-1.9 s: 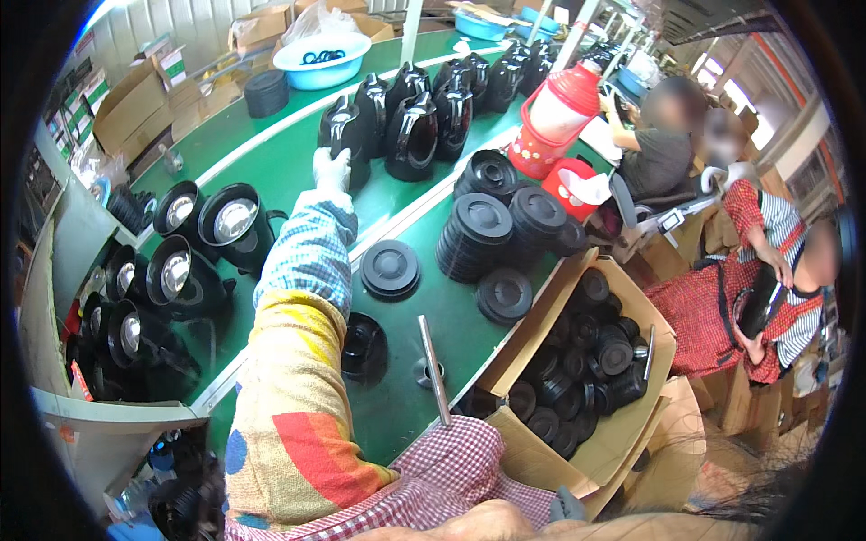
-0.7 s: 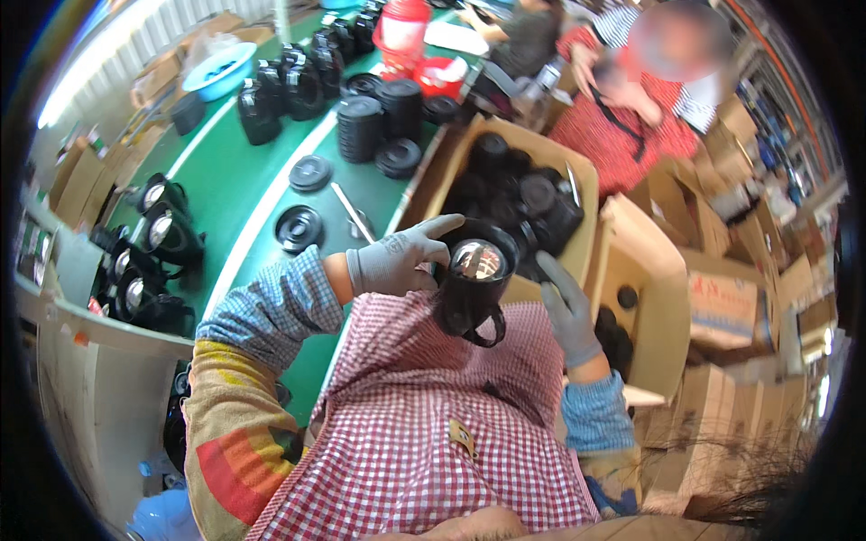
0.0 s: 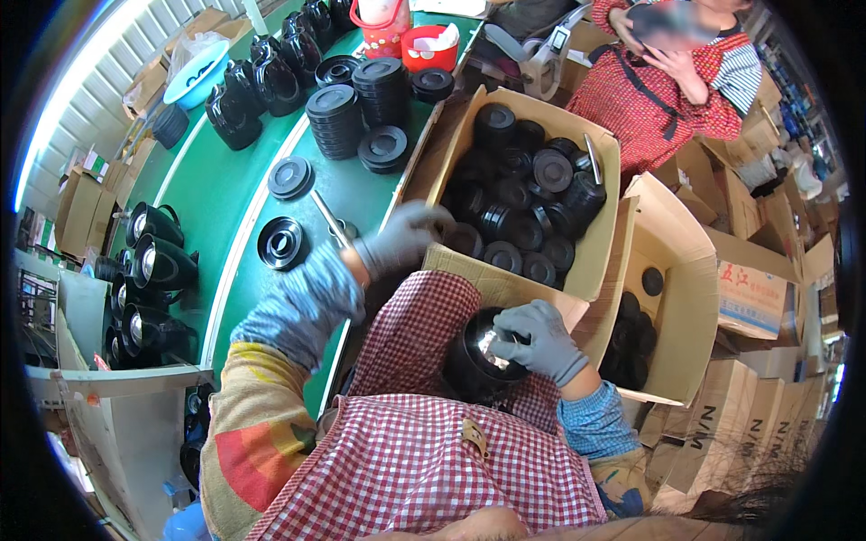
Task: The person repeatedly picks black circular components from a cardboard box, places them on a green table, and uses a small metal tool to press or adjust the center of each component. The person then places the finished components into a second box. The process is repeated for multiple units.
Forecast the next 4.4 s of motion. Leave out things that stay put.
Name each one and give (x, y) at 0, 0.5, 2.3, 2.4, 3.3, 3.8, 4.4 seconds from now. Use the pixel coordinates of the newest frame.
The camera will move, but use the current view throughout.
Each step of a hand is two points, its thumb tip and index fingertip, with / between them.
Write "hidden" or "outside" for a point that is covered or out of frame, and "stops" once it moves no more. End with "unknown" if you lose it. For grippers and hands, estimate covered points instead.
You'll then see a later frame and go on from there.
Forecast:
glossy black thermos jug: (486, 356) (489, 339) (494, 369) (493, 369) (470, 368) (488, 360) (477, 367)
round black plastic base cap: (383, 146) (379, 143) (504, 341) stops
left hand: (433, 247)/(443, 225) (378, 168)/(379, 143) (487, 344)/(503, 332) (484, 340)/(502, 324) (517, 316)/(531, 299) (519, 316)/(524, 305) (541, 324)/(535, 311)
right hand: (496, 348)/(499, 326) (515, 315)/(512, 291) (513, 336)/(517, 300) (509, 341)/(515, 300) (463, 385)/(442, 335) (494, 371)/(478, 323) (462, 388)/(444, 345)

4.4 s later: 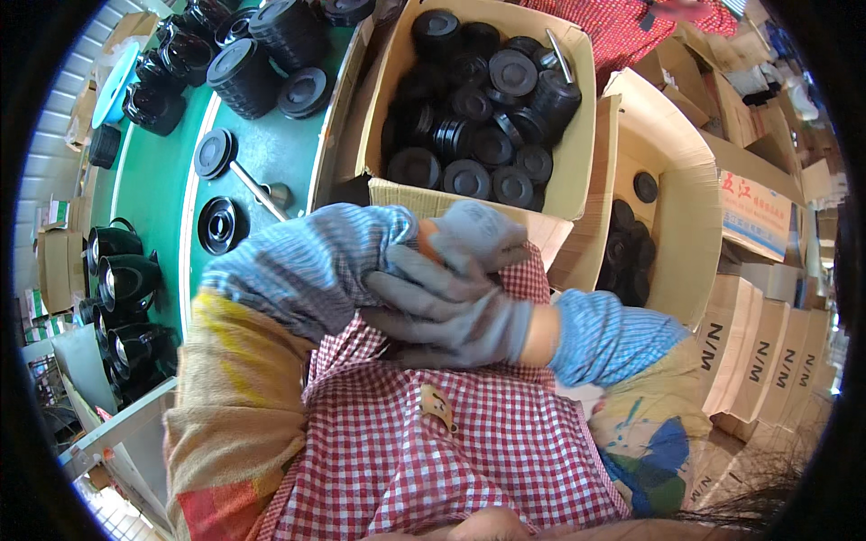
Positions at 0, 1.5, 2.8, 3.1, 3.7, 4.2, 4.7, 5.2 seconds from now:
metal T-handle wrench: (262, 192) (262, 192) (287, 182) (414, 277) (468, 296) (474, 295) (465, 288) (472, 291)
left hand: (512, 262)/(505, 244) (453, 268)/(475, 255) (273, 190)/(264, 179) (393, 263)/(383, 237) (451, 300)/(437, 275) (455, 307)/(437, 292) (455, 296)/(440, 279) (487, 257)/(472, 250)
right hand: (418, 360)/(383, 315) (464, 356)/(453, 288) (501, 266)/(510, 204) (453, 285)/(442, 218) (487, 304)/(468, 256) (495, 315)/(460, 263) (482, 312)/(468, 262) (495, 329)/(484, 265)

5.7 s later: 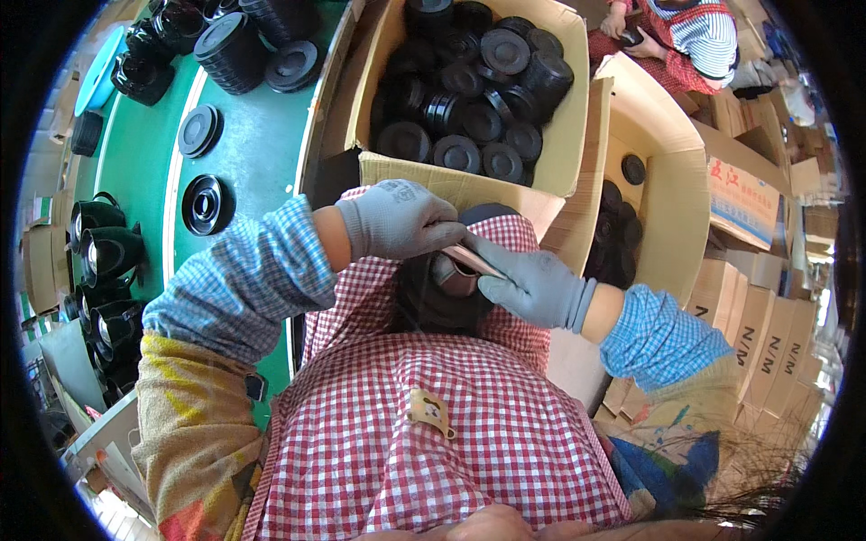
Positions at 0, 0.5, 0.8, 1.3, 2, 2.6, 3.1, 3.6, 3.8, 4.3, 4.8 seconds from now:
glossy black thermos jug: (441, 295) (453, 286) (448, 270) (438, 257) (443, 272) (177, 166) (121, 128) (124, 114) stops
glossy black thermos jug: (97, 218) (97, 218) (97, 218) (97, 218) (97, 218) (97, 218) (97, 218) (97, 218) (97, 211) (61, 151) (431, 232)
round black plastic base cap: (449, 279) (462, 273) (452, 264) (449, 257) (449, 257) hidden hidden hidden hidden hidden hidden
metal T-handle wrench: (460, 258) (487, 256) (473, 253) (472, 241) (571, 150) (376, 129) (247, 157) stops
left hand: (457, 234)/(443, 235) (486, 230)/(502, 198) (545, 334)/(541, 313) (519, 341)/(521, 332) (382, 324)/(408, 320) (183, 219)/(178, 214) (126, 134)/(126, 145) (99, 158)/(92, 161) (94, 207)/(85, 206) (56, 192)/(53, 181) (352, 252)/(365, 245)
right hand: (483, 287)/(462, 232) (493, 255)/(475, 242) (489, 234)/(472, 226) (448, 213)/(453, 209) (578, 160)/(556, 172) (410, 146)/(414, 146) (294, 160)/(294, 135) (480, 188)/(475, 182) (487, 189)/(482, 185) (508, 214)/(504, 202) (492, 205)/(483, 166)

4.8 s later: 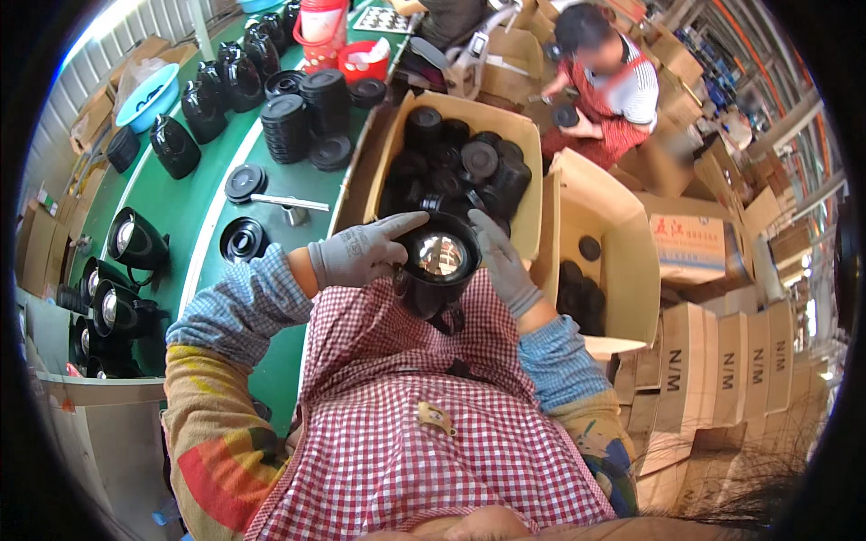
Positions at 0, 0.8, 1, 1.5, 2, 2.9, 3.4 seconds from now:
glossy black thermos jug: (437, 266) (444, 312) (445, 306) (447, 311) (447, 311) (447, 330) (460, 322)
round black plastic base cap: (281, 108) (281, 108) (286, 109) (302, 99) (465, 264) (461, 294) (469, 291)
left hand: (384, 271)/(395, 265) (326, 174)/(327, 154) (294, 128)/(277, 111) (289, 124)/(291, 107) (444, 239)/(465, 246) (450, 282)/(463, 278) (468, 315)/(465, 245)
right hand: (479, 239)/(472, 218) (450, 312)/(447, 291) (452, 303)/(450, 282) (492, 236)/(488, 214) (489, 267)/(471, 269) (473, 292)/(471, 293) (474, 297)/(467, 264)

